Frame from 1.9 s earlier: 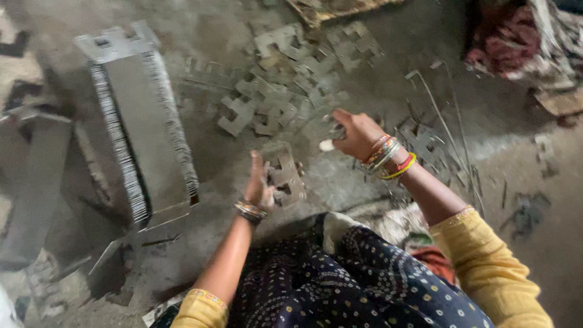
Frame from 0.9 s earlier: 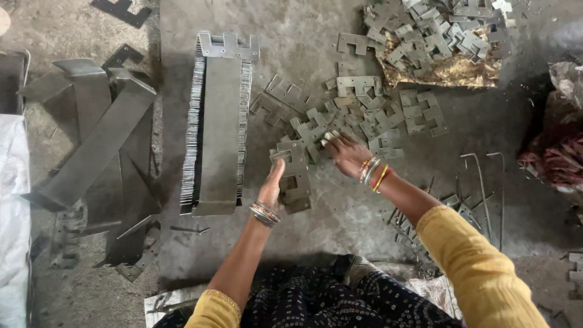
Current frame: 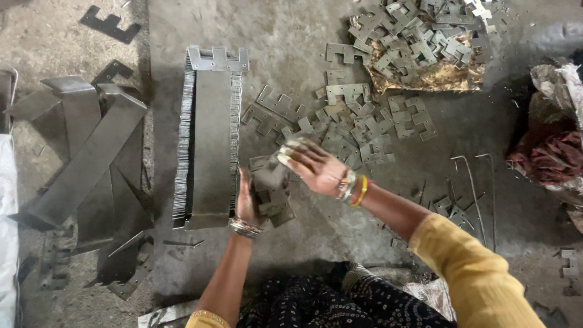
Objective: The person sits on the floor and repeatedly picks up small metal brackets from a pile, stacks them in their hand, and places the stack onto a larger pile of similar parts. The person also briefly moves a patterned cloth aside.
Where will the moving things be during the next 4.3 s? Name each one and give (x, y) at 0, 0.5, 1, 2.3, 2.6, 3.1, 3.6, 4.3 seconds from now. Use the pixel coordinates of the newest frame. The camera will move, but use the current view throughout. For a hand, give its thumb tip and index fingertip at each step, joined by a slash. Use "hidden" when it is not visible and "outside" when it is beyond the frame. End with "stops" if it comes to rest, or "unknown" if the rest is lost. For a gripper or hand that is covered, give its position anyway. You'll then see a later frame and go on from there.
stack of E-shaped metal brackets: (271, 191) (275, 191) (279, 191) (287, 186) (288, 190) (289, 192) (298, 195) (304, 197)
left hand: (240, 171)/(267, 169) (256, 170)/(281, 171) (266, 173)/(280, 171) (262, 170)/(281, 164) (265, 171)/(287, 170) (276, 175)/(291, 176) (282, 181)/(298, 181) (296, 182)/(310, 185)
right hand: (306, 161)/(291, 150) (340, 147)/(329, 143) (312, 137)/(299, 121) (341, 146)/(341, 137) (336, 159)/(333, 147) (334, 178)/(335, 163) (352, 154)/(359, 145) (370, 151)/(379, 139)

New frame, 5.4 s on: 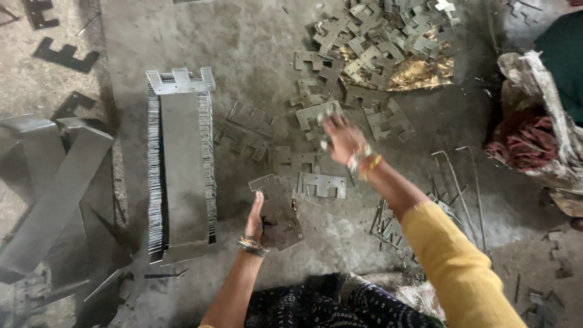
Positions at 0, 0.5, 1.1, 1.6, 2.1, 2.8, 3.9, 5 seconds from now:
left hand: (256, 192)/(275, 188) (243, 194)/(276, 197) (250, 200)/(272, 197) (245, 197)/(275, 196) (245, 196)/(277, 195) (254, 199)/(272, 191) (260, 201)/(284, 197) (271, 205)/(283, 205)
right hand: (325, 145)/(320, 119) (329, 158)/(322, 135) (308, 167)/(295, 151) (310, 135)/(319, 119) (318, 150)/(324, 127) (301, 174)/(305, 159) (348, 185)/(345, 163) (351, 171)/(350, 156)

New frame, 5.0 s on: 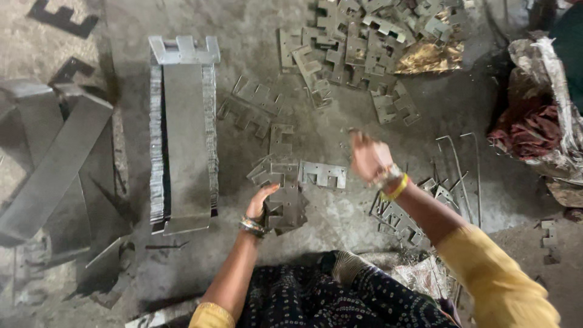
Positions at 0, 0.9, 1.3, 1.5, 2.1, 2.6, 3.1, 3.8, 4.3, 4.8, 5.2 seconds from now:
stack of E-shaped metal brackets: (282, 196) (274, 196) (258, 193) (256, 192) (260, 184) (254, 169) (221, 139) (195, 131) (201, 130) (206, 135) (207, 145)
shiny E-shaped metal bracket: (185, 51) (185, 51) (185, 51) (185, 51) (185, 51) (185, 51) (185, 51) (185, 51) (201, 69) hidden hidden
left hand: (273, 184)/(285, 185) (248, 186)/(271, 182) (225, 191)/(249, 177) (220, 185)/(245, 174) (235, 183)/(254, 175) (240, 174)/(242, 156) (199, 177)/(191, 137) (112, 121)/(140, 104) (155, 126)/(154, 125) (158, 127)/(148, 129) (185, 163)/(164, 157)
right hand: (356, 154)/(356, 138) (318, 153)/(315, 135) (244, 123)/(246, 93) (274, 152)/(269, 130) (319, 154)/(312, 143) (262, 171)/(252, 118) (199, 174)/(213, 113) (188, 164)/(204, 104) (221, 70)/(226, 56) (222, 119)/(221, 99) (212, 170)/(196, 125)

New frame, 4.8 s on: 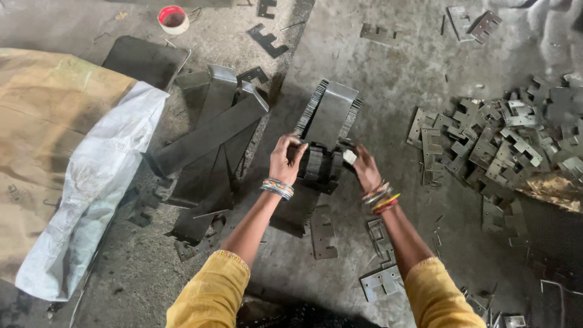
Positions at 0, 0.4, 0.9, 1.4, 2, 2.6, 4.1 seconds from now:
stack of E-shaped metal brackets: (317, 166) (318, 173) (321, 140) (340, 107) stops
brown and gold patterned cloth: (554, 192) (554, 192) (554, 192) (554, 192) (554, 192) (554, 192) (498, 251)
pair of hooked metal rods: (563, 303) (563, 303) (563, 303) (563, 303) outside outside outside
left hand: (304, 143)/(296, 142) (312, 177)/(298, 166) (285, 236)/(290, 230) (289, 243)/(287, 231) (336, 262)/(343, 241) (373, 224)/(387, 187) (497, 287)/(506, 277)
right hand: (343, 159)/(348, 145) (320, 193)/(330, 154) (329, 160)/(344, 128) (402, 199)/(414, 169) outside outside (532, 287)/(551, 271)

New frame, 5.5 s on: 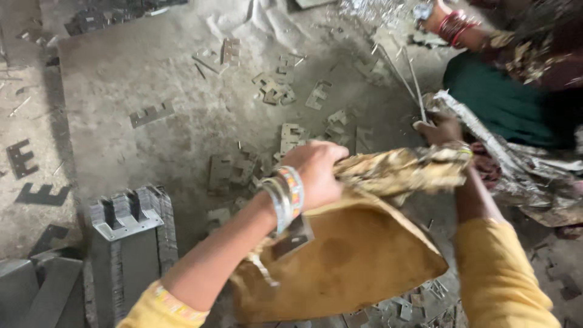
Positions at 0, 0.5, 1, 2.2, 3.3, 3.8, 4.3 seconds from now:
brown and gold patterned cloth: (351, 228) (275, 231) (268, 232) (271, 229) (265, 221) (268, 222) (271, 214)
pair of hooked metal rods: (407, 80) (376, 95) (364, 92) (308, 140) (227, 143) (272, 64) (321, 176)
left hand: (332, 182)/(336, 170) (273, 268)/(279, 246) (269, 296)/(274, 255) (266, 286)/(274, 257) (269, 260)/(271, 245) (275, 266)/(281, 241) (281, 240)/(283, 231)
right hand: (418, 128)/(425, 116) (374, 130)/(378, 126) (377, 138)/(386, 124) (331, 169)/(334, 158) (243, 163)/(243, 150) (276, 90)/(283, 90) (351, 207)/(345, 193)

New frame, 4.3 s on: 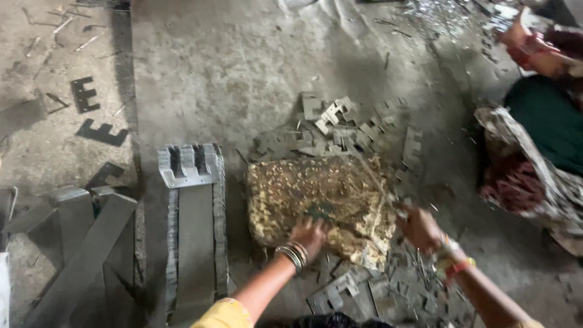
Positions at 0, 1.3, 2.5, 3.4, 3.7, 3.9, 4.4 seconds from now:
brown and gold patterned cloth: (321, 208) hidden (353, 91) stops
pair of hooked metal rods: (372, 178) (428, 192) (395, 163) (374, 153) (355, 182) (360, 216) (322, 220)
right hand: (399, 214)/(392, 199) (433, 266)/(445, 243) (393, 200)/(403, 185) (374, 196)/(384, 184) (372, 246)/(378, 226) (394, 293)/(397, 268) (379, 279)/(373, 256)

